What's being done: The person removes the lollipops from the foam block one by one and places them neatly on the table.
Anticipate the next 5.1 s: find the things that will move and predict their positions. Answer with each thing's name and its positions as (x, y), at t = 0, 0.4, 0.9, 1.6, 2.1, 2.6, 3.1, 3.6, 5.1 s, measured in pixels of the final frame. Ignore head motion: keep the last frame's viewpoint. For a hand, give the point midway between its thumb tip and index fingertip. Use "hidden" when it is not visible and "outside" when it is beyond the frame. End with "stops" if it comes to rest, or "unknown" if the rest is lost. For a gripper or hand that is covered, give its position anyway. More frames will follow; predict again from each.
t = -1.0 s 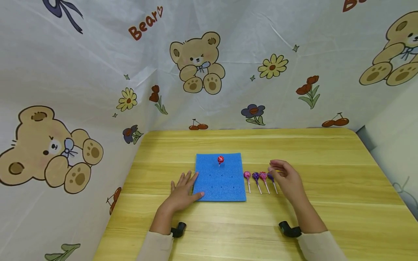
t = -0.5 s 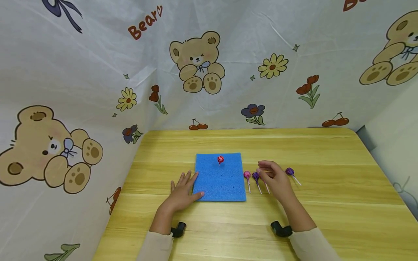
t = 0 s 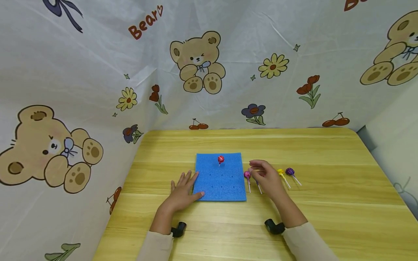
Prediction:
red lollipop: (221, 160) (221, 160) (221, 160) (221, 160) (221, 159) (221, 159) (221, 158) (223, 157) (249, 159)
right hand: (253, 167) (244, 167) (235, 165) (226, 161) (223, 160) (223, 160) (223, 158) (224, 158) (251, 160)

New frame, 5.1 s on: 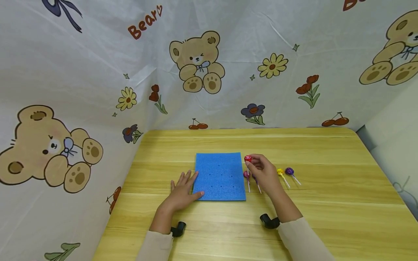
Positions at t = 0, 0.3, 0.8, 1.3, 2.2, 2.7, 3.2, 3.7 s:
red lollipop: (248, 159) (255, 159) (266, 160) (279, 160) (302, 164) (300, 169) stops
right hand: (250, 160) (257, 160) (269, 160) (283, 160) (305, 164) (304, 170) stops

